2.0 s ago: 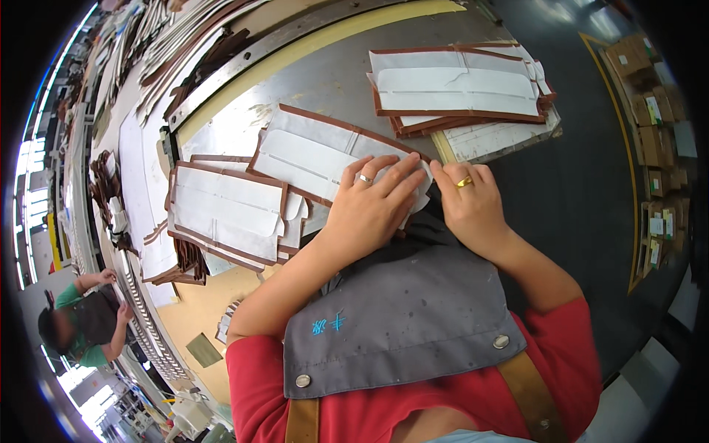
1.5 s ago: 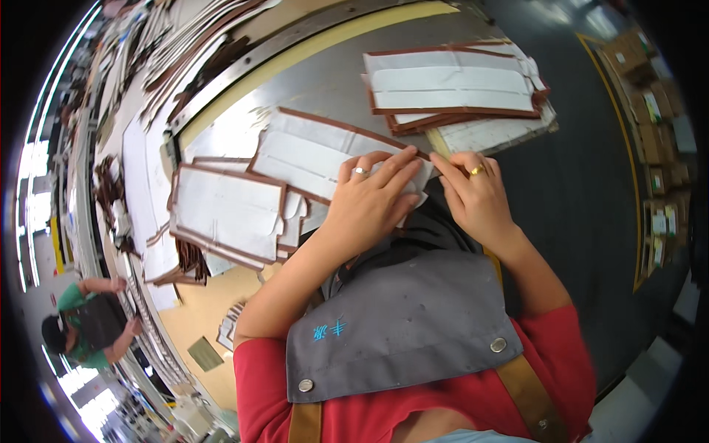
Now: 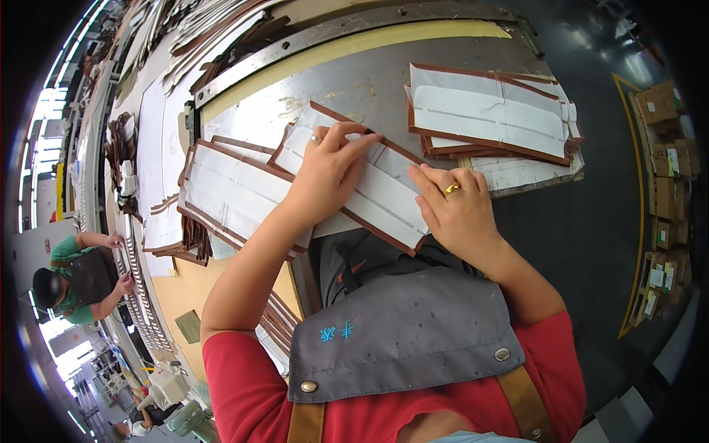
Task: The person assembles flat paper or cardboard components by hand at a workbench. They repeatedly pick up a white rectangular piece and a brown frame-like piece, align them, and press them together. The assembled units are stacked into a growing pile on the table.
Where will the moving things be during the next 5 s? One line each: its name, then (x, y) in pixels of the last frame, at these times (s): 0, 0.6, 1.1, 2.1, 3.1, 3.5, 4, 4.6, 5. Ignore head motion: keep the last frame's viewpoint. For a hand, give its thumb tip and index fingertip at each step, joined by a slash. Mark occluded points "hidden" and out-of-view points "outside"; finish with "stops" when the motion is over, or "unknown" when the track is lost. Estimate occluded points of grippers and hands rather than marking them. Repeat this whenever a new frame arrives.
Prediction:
white panel with brown edging: (360, 183) (348, 177) (344, 181) (481, 88) (469, 111) (469, 111) (487, 107) (439, 122) (439, 122)
white panel with brown edging: (233, 197) (233, 197) (233, 197) (263, 189) (261, 184) (266, 191) stops
stack of brown-edged white panels: (240, 205) (240, 205) (240, 205) (273, 194) (272, 190) (277, 190) stops
left hand: (353, 157)/(376, 133) (377, 182)/(388, 151) (328, 149)/(332, 115) (271, 184)/(258, 161) (288, 235)/(284, 219) (353, 114)/(368, 94) (398, 122)/(399, 118) (292, 156)/(292, 143) (278, 132)/(285, 118)
right hand: (421, 201)/(416, 168) (423, 203)/(415, 170) (416, 211)/(395, 198) (500, 120)/(499, 98) (315, 132)/(313, 126) (362, 141)/(362, 133) (433, 131)/(426, 109) (387, 122)/(378, 102) (328, 145)/(321, 136)

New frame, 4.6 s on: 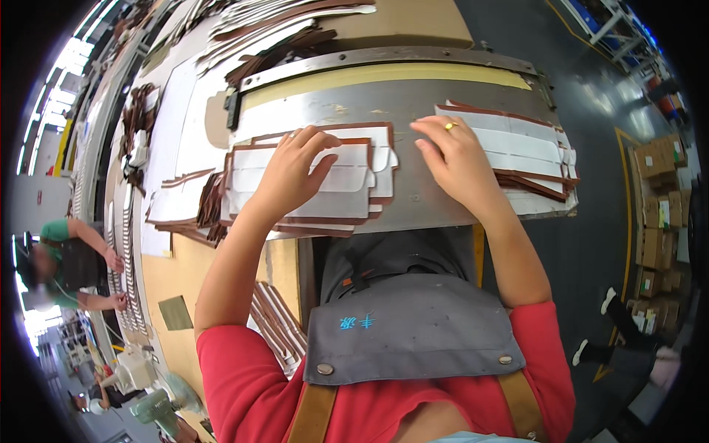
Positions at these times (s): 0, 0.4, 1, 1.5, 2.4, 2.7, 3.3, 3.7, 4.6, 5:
white panel with brown edging: (299, 183) (300, 184) (323, 35) (347, 9) (308, 29) (352, 105) (336, 99) (345, 98) (340, 102) (332, 100)
white panel with brown edging: hidden hidden (407, 116) (365, 118) (311, 181) stops
left hand: (331, 157)/(335, 145) (323, 132)/(328, 122) (314, 137)/(322, 129) (335, 101)/(330, 71) (315, 208)/(317, 187) (340, 131)/(337, 110) (318, 112)/(313, 88) (323, 111)/(318, 88) (320, 112)/(313, 90) (306, 102)/(296, 87)
right hand: (423, 143)/(418, 125) (369, 153)/(364, 144) outside outside outside (403, 63)/(407, 64) (394, 87)/(392, 74) (404, 91)/(402, 73) (405, 98)/(396, 80) (384, 82)/(377, 70)

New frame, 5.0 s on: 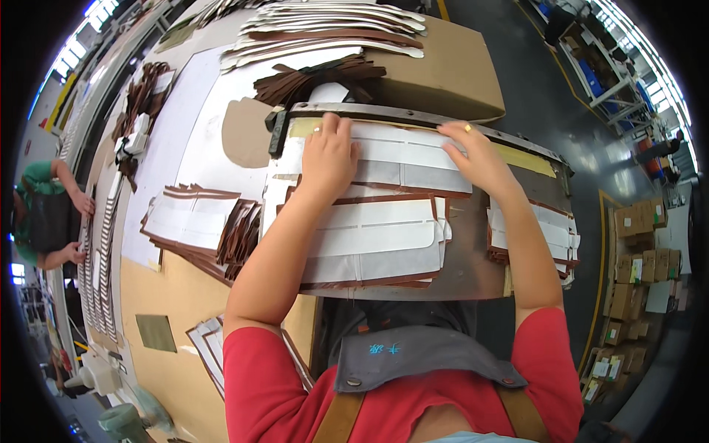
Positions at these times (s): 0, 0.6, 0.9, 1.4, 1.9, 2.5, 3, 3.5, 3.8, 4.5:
white panel with brown edging: (393, 157) (388, 160) (399, 157) (416, 158) (417, 157) (404, 160) (416, 118) (406, 138) (410, 84) (410, 154)
left hand: (358, 147)/(351, 127) (355, 149)/(348, 128) (356, 145)/(355, 125) (371, 141)/(363, 118) (373, 147)/(378, 124) (353, 148)/(360, 119) (343, 121)/(332, 91) (328, 111)/(323, 83) (394, 169)/(408, 142) (406, 149)/(406, 130)
right hand: (442, 150)/(437, 135) (391, 136)/(384, 130) (454, 146)/(453, 137) (456, 142)/(450, 130) (461, 149)/(459, 136) (449, 148)/(447, 131) (456, 109)/(456, 106) (421, 162)/(417, 147) (487, 106)/(473, 88) outside

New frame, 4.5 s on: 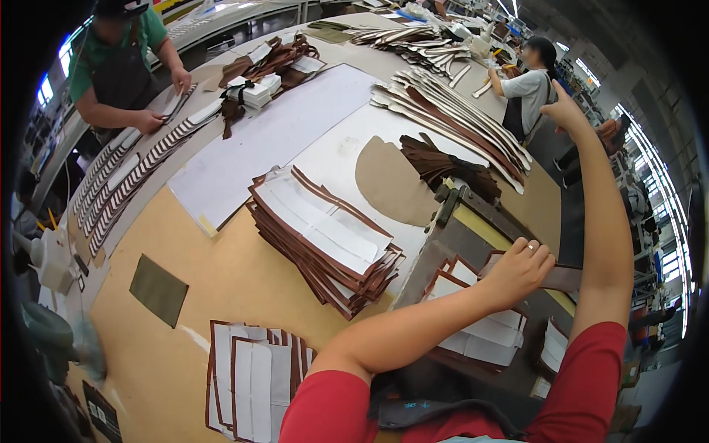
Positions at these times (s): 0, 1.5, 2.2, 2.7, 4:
white panel with brown edging: (537, 277) (540, 303) (542, 361) (583, 289) (509, 272)
left hand: (535, 273)/(543, 261) (539, 272)/(547, 264) (551, 344)/(557, 341) (587, 326)/(603, 319) (492, 272)/(500, 253)
right hand: (543, 109)/(554, 82) (560, 284)/(557, 276) (560, 341)/(561, 339) (599, 307)/(597, 308) (524, 287)/(526, 271)

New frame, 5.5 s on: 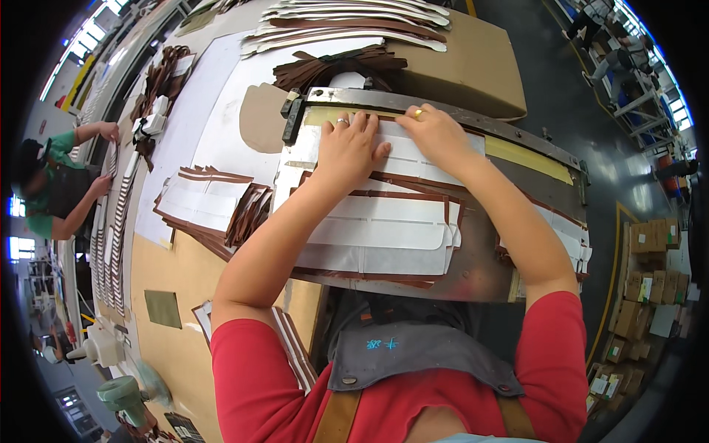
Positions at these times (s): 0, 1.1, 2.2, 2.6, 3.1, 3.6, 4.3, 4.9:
white panel with brown edging: (404, 153) (546, 219) (555, 239) stops
white panel with brown edging: (368, 233) (385, 226) (449, 239) (407, 146) (408, 150) (412, 149) (398, 150) (404, 153)
left hand: (386, 145)/(372, 116) (384, 211)/(379, 175) (381, 153)/(377, 169) (371, 133)/(367, 107) (378, 148)/(377, 124) (378, 147)/(376, 123) (366, 137)/(351, 103) (366, 135)/(358, 114)
right hand: (413, 131)/(403, 120) (608, 228)/(606, 228) (519, 183)/(519, 180) (465, 122)/(472, 121) (461, 157)/(460, 139) (465, 163)/(463, 144) (401, 128)/(393, 112) (437, 140)/(439, 128)

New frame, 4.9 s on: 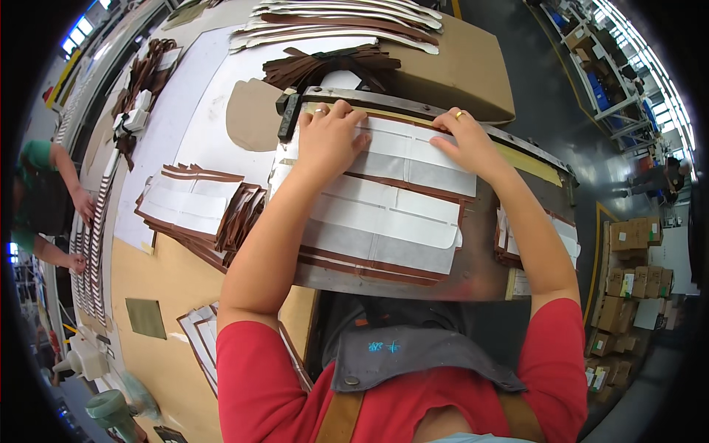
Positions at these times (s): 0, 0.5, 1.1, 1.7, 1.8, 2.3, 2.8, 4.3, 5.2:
white panel with brown edging: (404, 153) (411, 158) (436, 108) (402, 151) (405, 148) (409, 146) (406, 150) (451, 145) (547, 234)
white panel with brown edging: (380, 227) (380, 227) (380, 227) (380, 227) (380, 227) (380, 227) (380, 227) (380, 227) (409, 183)
left hand: (362, 134)/(354, 112) (366, 118)/(364, 96) (364, 100)/(339, 63) (384, 153)/(388, 131) (384, 148)/(388, 125) (392, 155)/(392, 127) (393, 159)/(394, 131) (386, 231)/(387, 208) (395, 268)/(407, 243)
right hand: (432, 141)/(435, 129) (381, 106)/(381, 107) (474, 88)/(469, 90) (450, 165)/(447, 157) (448, 161)/(442, 145) (449, 159)/(448, 139) (451, 161)/(449, 143) (523, 154)/(524, 157) (467, 152)/(467, 151)

